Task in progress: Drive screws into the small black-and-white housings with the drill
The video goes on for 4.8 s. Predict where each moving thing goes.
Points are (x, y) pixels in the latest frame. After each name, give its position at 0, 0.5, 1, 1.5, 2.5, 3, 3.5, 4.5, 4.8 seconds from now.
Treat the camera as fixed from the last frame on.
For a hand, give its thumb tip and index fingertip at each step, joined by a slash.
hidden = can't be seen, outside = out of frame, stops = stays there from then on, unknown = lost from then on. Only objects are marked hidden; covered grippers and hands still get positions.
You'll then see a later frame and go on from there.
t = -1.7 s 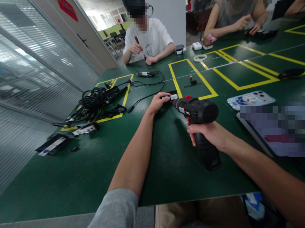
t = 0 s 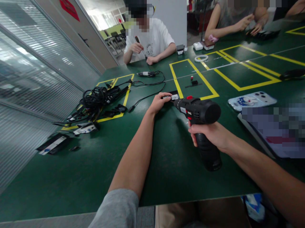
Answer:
black and red cordless drill: (203, 122) (203, 122) (203, 121) (203, 121) (203, 121) (203, 121) (203, 121) (199, 124) (178, 137)
right hand: (188, 131)/(189, 129) (188, 130)/(189, 130) (188, 130)/(189, 130) (188, 130)/(189, 130) (188, 130)/(190, 132) (187, 130)/(189, 131) (189, 132)/(188, 131) (184, 134)/(188, 137) (181, 148)/(183, 141)

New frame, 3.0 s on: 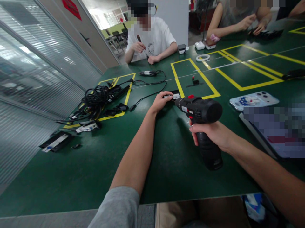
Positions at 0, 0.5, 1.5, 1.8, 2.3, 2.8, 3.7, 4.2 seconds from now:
black and red cordless drill: (204, 120) (204, 120) (200, 123) (178, 137) (178, 142) (175, 141) (182, 149) (182, 149)
left hand: (172, 97)/(173, 95) (172, 97)/(173, 95) (172, 98)/(173, 95) (171, 98)/(172, 92) (173, 104)/(173, 93) (174, 100)/(173, 92) (179, 94)/(179, 85) (171, 102)/(173, 95)
right hand: (189, 129)/(190, 130) (190, 131)/(190, 130) (185, 133)/(190, 136) (182, 147)/(184, 140) (184, 153)/(185, 136) (175, 143)/(183, 135) (175, 91)/(172, 86) (181, 93)/(177, 90)

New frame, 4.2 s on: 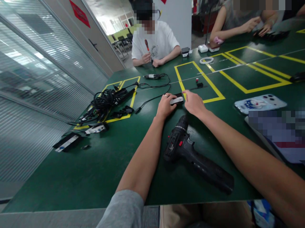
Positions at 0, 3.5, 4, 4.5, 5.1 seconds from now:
small black-and-white housing: (176, 99) hidden hidden hidden (68, 171)
right hand: (186, 97)/(182, 93) (168, 114)/(166, 114) (168, 114)/(166, 115) (163, 116)/(156, 110) (163, 124)/(159, 107)

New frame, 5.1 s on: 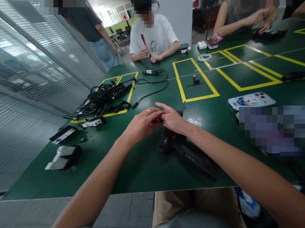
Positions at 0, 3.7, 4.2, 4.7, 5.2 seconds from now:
small black-and-white housing: (64, 158) hidden hidden hidden (161, 99)
right hand: (157, 119)/(154, 103) (152, 121)/(145, 118) (151, 121)/(145, 118) (151, 121)/(144, 118) (167, 135)/(158, 123)

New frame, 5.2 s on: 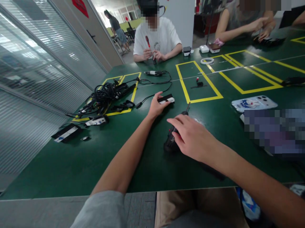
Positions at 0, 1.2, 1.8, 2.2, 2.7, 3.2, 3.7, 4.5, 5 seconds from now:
black and red cordless drill: (175, 141) (223, 113) (174, 112) (139, 110) (153, 119) stops
small black-and-white housing: (166, 99) (174, 97) (173, 98) (172, 99) (175, 97) stops
left hand: (170, 103)/(163, 93) (176, 101)/(175, 97) (170, 129)/(180, 115) (153, 116)/(154, 105) (165, 124)/(167, 118) (169, 126)/(168, 120) stops
right hand: (176, 134)/(167, 122) (212, 124)/(208, 129) (181, 130)/(182, 102) (179, 92)/(182, 82) (173, 98)/(173, 91) stops

